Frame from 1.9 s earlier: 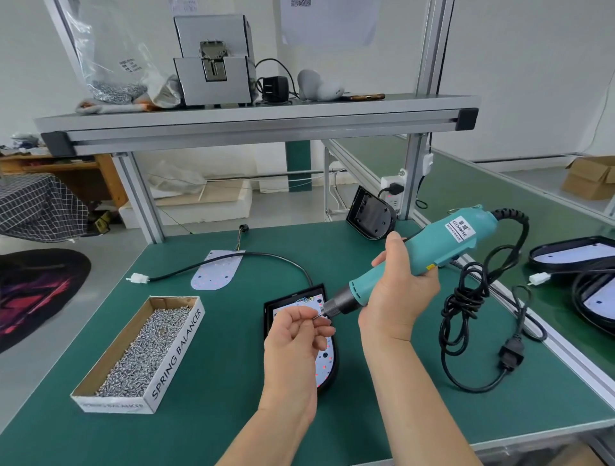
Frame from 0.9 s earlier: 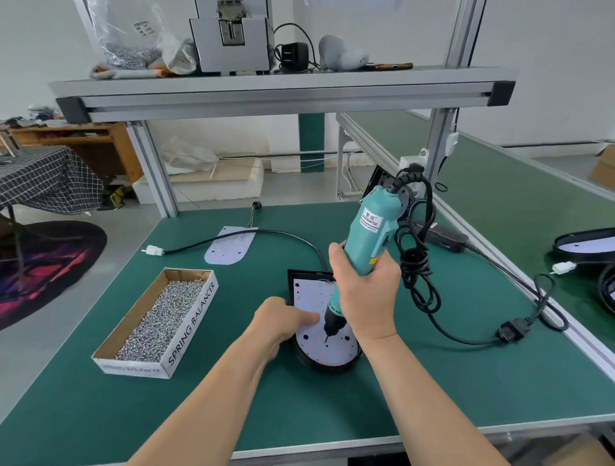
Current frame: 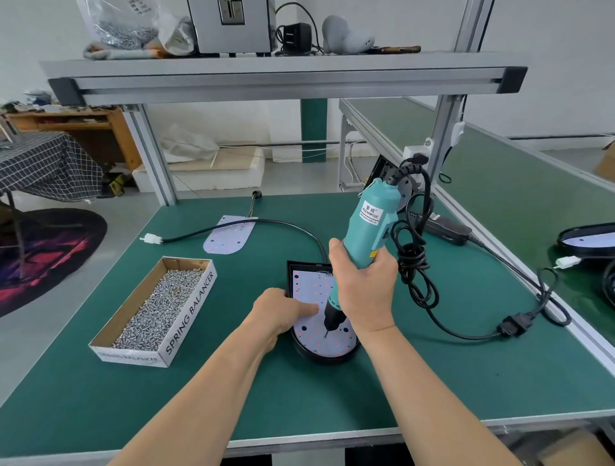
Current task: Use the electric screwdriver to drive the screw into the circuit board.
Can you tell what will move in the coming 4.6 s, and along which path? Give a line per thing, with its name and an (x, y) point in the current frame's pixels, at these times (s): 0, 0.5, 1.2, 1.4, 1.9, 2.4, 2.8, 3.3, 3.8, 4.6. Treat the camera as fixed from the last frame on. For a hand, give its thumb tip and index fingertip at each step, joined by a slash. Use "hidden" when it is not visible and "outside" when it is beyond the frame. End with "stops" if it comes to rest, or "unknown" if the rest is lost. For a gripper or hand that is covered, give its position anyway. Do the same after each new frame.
teal electric screwdriver: (362, 245) (358, 253) (412, 263) (422, 259) (433, 253) (434, 252) (436, 252) (437, 244) (399, 208) (325, 202)
small silver screw: hidden hidden hidden hidden (303, 303) (311, 304) (314, 302) (322, 296) (311, 282) (297, 281)
left hand: (319, 309)/(305, 308) (315, 309)/(291, 314) (255, 296)/(261, 288) (274, 292)/(277, 297) (300, 301)/(302, 306) (312, 301)/(318, 311) (315, 304)/(319, 312) (318, 300)/(324, 309) (308, 304)/(277, 302) (318, 304)/(311, 300)
right hand: (334, 240)/(355, 263) (323, 242)/(339, 267) (399, 233)/(402, 251) (412, 230)/(416, 248) (419, 224)/(422, 242) (417, 225)/(420, 244) (420, 226)/(421, 244) (421, 219)/(425, 233) (379, 190)/(384, 207) (305, 199)/(316, 213)

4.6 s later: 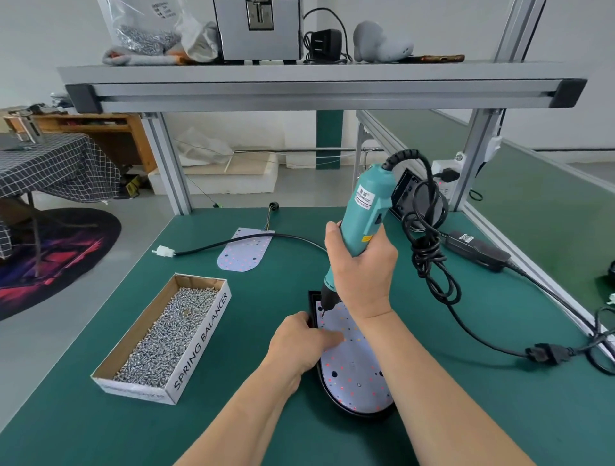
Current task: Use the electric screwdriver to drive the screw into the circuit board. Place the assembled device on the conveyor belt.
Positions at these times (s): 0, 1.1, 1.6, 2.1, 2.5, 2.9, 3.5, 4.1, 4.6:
teal electric screwdriver: (358, 229) (486, 294) (474, 307) stops
assembled black casing with circuit board: (351, 356) (345, 350) (324, 338) (317, 330) (325, 320) (380, 304) hidden hidden hidden
left hand: (343, 339)/(333, 330) (323, 325)/(324, 331) (307, 305)/(319, 311) (295, 297)/(312, 320) (291, 299)/(296, 340) (292, 303)/(315, 325) unknown
right hand: (335, 223)/(345, 238) (472, 268)/(492, 287) (369, 287)/(339, 248) (322, 258)/(321, 273) (347, 324)/(341, 317) (405, 335)/(403, 330) unknown

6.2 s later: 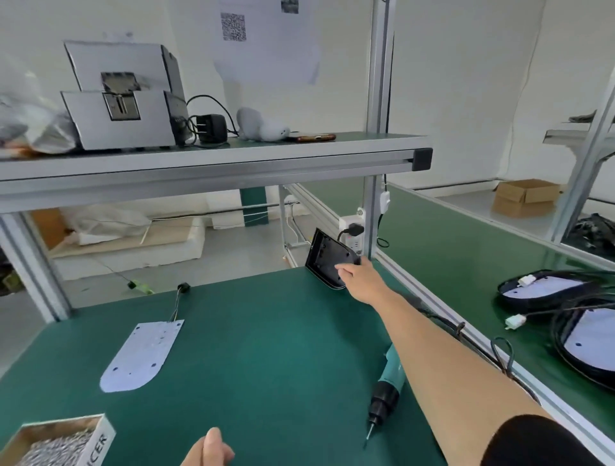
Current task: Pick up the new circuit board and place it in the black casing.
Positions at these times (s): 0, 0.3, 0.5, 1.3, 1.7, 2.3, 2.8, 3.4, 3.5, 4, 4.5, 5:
empty black casing: hidden hidden (322, 272) (261, 457) (262, 453) (263, 428) (261, 445) (277, 465) stops
white circuit board with cable: (142, 356) (142, 356) (142, 356) (142, 356) (142, 356) (155, 351) (158, 326) outside outside outside (138, 395) (251, 407)

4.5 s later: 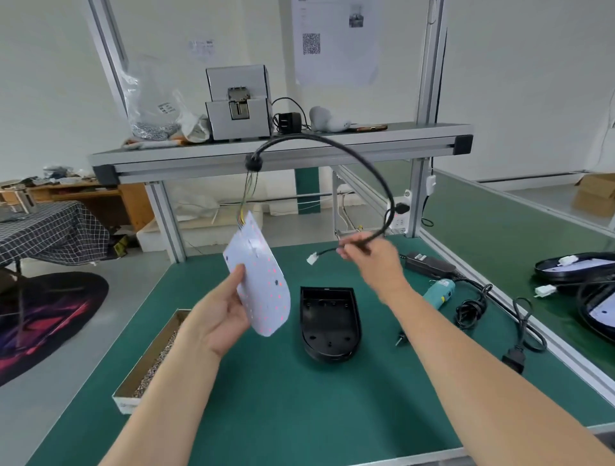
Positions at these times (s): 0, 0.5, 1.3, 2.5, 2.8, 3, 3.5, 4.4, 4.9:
empty black casing: (330, 323) (330, 323) (328, 301) (325, 279) (314, 285) (313, 274) (352, 300) (332, 303) (338, 320)
white circuit board with cable: (258, 277) (314, 313) (291, 303) (282, 287) (268, 294) (269, 291) (307, 316) (288, 316) (291, 330)
left hand: (246, 267)/(262, 264) (307, 301)/(319, 306) (279, 281)/(298, 284) (270, 257)/(295, 257) (255, 260)/(281, 261) (250, 263)/(269, 256) (293, 284)/(303, 282) (270, 289)/(285, 281) (279, 297)/(294, 292)
right hand: (349, 249)/(342, 244) (362, 261)/(353, 264) (341, 228)/(333, 239) (338, 257)/(321, 231) (347, 261)/(344, 265) (384, 290)/(379, 289) (295, 185)/(313, 202) (322, 233)/(314, 206) (320, 271)/(321, 273)

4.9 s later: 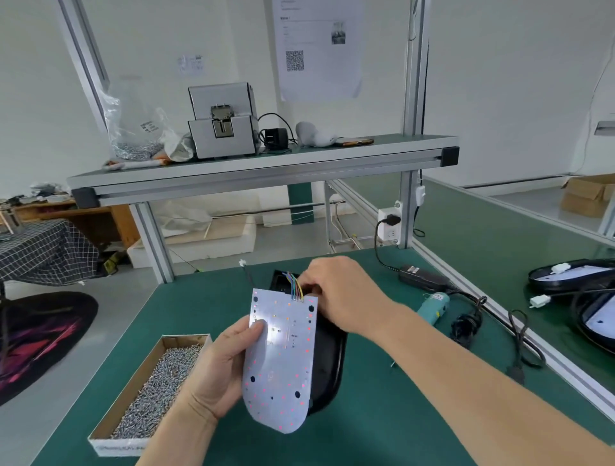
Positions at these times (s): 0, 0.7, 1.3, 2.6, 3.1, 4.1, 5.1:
empty black casing: (327, 351) (354, 372) (349, 345) (338, 364) (308, 347) (302, 367) (295, 363)
white circuit board with cable: (280, 358) (309, 372) (312, 380) (294, 353) (301, 347) (303, 367) (297, 362)
left hand: (266, 324)/(282, 316) (307, 335)/(321, 332) (312, 344)/(325, 344) (282, 322)/(293, 322) (276, 326)/(264, 282) (286, 324)/(291, 305) (286, 330)/(278, 313)
right hand: (309, 294)/(309, 296) (339, 308)/(356, 304) (345, 312)/(335, 308) (320, 320)/(339, 328) (328, 308)/(349, 325) (323, 331)/(308, 323) (315, 316)/(312, 316)

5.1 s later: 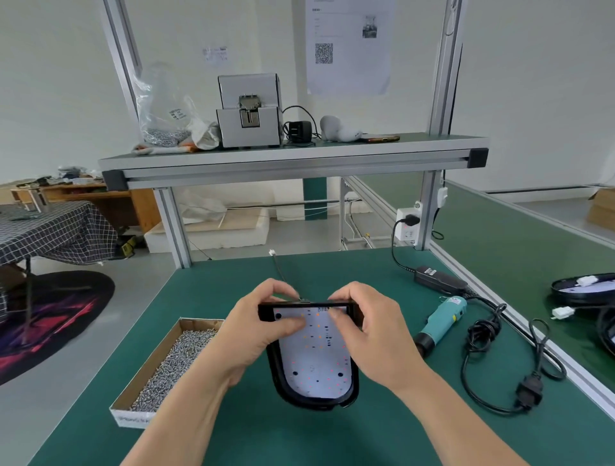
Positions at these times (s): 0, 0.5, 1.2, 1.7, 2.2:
empty black casing: (312, 354) (308, 358) (282, 355) (280, 377) (293, 355)
white circuit board with cable: (314, 353) (313, 368) hidden hidden hidden
left hand: (305, 320)/(298, 303) (291, 336)/(300, 317) (247, 316)/(277, 306) (321, 303)/(308, 307) (306, 311)/(297, 315)
right hand: (333, 309)/(331, 308) (320, 338)/(309, 329) (322, 286)/(344, 300) (320, 294)/(342, 311) (331, 290)/(354, 308)

